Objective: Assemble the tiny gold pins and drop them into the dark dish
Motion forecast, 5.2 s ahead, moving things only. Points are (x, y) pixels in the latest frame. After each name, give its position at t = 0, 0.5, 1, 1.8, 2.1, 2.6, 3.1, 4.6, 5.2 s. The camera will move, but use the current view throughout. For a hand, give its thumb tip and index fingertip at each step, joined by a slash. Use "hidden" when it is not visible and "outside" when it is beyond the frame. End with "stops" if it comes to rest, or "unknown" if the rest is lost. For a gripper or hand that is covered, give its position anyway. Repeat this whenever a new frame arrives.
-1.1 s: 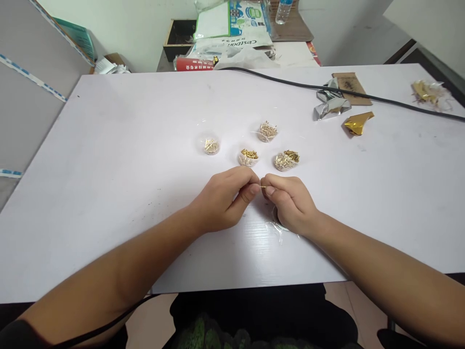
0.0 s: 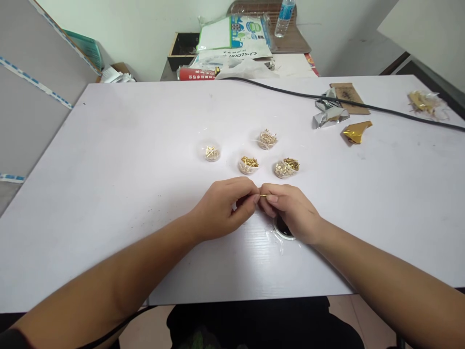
right hand: (265, 196)/(274, 213) (267, 196)/(269, 221) (267, 197)/(281, 217) (267, 198)/(282, 213) (267, 200)/(282, 215) (266, 199)/(283, 216) (266, 202)/(282, 218) (265, 199)/(268, 215) (266, 202)/(268, 223)

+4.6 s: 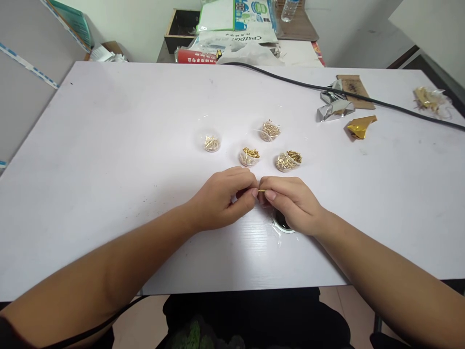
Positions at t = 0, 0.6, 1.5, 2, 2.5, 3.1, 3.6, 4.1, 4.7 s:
left hand: (253, 191)/(250, 202) (254, 197)/(249, 208) (257, 196)/(247, 208) (259, 197)/(247, 209) (259, 193)/(249, 206) (265, 187)/(254, 205) (243, 134)/(246, 139) (244, 142)/(247, 154) (243, 140)/(247, 146)
right hand: (265, 191)/(268, 208) (267, 194)/(268, 216) (268, 193)/(281, 213) (267, 194)/(280, 213) (270, 192)/(275, 212) (265, 187)/(266, 185) (265, 180)/(262, 180) (263, 179)/(259, 179) (261, 181)/(257, 180)

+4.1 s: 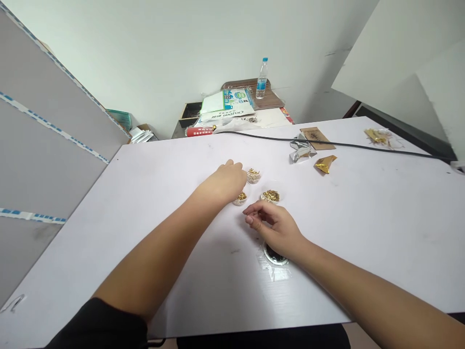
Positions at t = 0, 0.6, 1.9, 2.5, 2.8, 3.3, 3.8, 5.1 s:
left hand: (233, 188)/(236, 196) (232, 187)/(236, 191) (242, 221)/(239, 225) (240, 223)/(241, 228) (238, 225)/(237, 230) (234, 223)/(236, 232) stops
right hand: (246, 216)/(245, 216) (245, 217)/(243, 217) (250, 223)/(250, 229) (250, 225)/(249, 231) (250, 226)/(249, 232) (255, 225)/(250, 234) (258, 223)/(255, 236) (254, 225)/(255, 239)

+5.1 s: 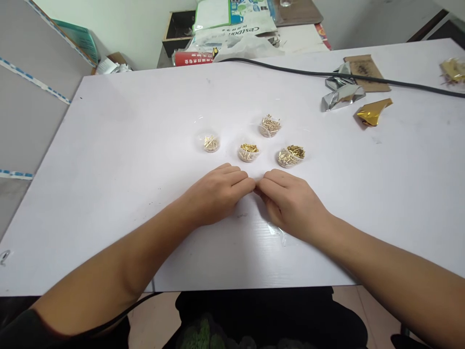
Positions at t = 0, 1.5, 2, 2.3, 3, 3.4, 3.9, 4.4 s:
left hand: (240, 184)/(241, 198) (250, 181)/(241, 193) (256, 180)/(242, 198) (258, 182)/(239, 198) (252, 184)/(239, 196) (249, 184)/(240, 196) (244, 186)/(238, 198) (250, 182)/(244, 194)
right hand: (267, 188)/(267, 205) (259, 185)/(258, 190) (257, 188)/(256, 192) (256, 190)/(256, 194) (262, 188)/(260, 197) (262, 188)/(258, 196) (263, 192)/(256, 199) (259, 188)/(257, 191)

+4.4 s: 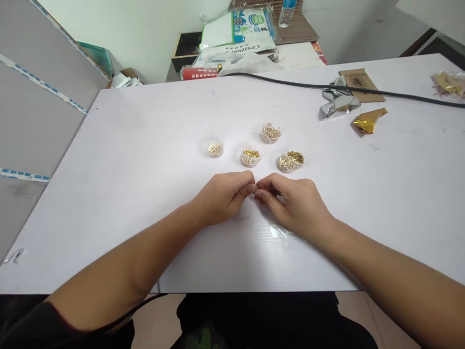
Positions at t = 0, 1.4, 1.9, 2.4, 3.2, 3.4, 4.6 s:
left hand: (253, 184)/(246, 195) (248, 187)/(247, 193) (245, 189)/(246, 194) (248, 187)/(245, 195) (247, 188)/(248, 197) (247, 189)/(247, 197) (253, 191)/(250, 196)
right hand: (261, 190)/(259, 193) (265, 186)/(262, 191) (265, 186)/(261, 192) (272, 186)/(263, 192) (272, 188)/(264, 198) (274, 189)/(265, 199) (264, 188)/(261, 195)

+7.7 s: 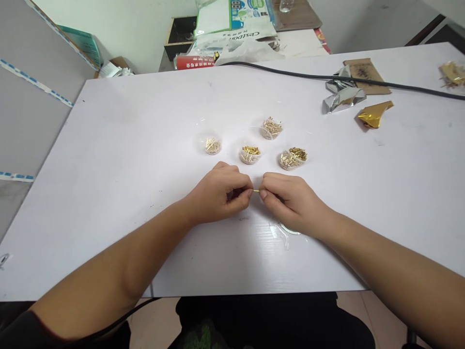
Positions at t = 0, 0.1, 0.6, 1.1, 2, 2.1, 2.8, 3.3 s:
tiny gold pin: (256, 191) (257, 191) (260, 188) (261, 186) (265, 184) (265, 184) (264, 191) (264, 191)
left hand: (247, 191)/(245, 200) (248, 191)/(245, 200) (252, 190)/(249, 201) (256, 189)/(248, 202) (256, 185)/(251, 197) (256, 186)/(251, 198) (258, 190)/(253, 201) (256, 194)/(250, 205)
right hand: (264, 193)/(273, 205) (264, 193)/(273, 204) (265, 189)/(277, 203) (264, 186)/(277, 201) (271, 186)/(277, 203) (270, 187)/(281, 203) stops

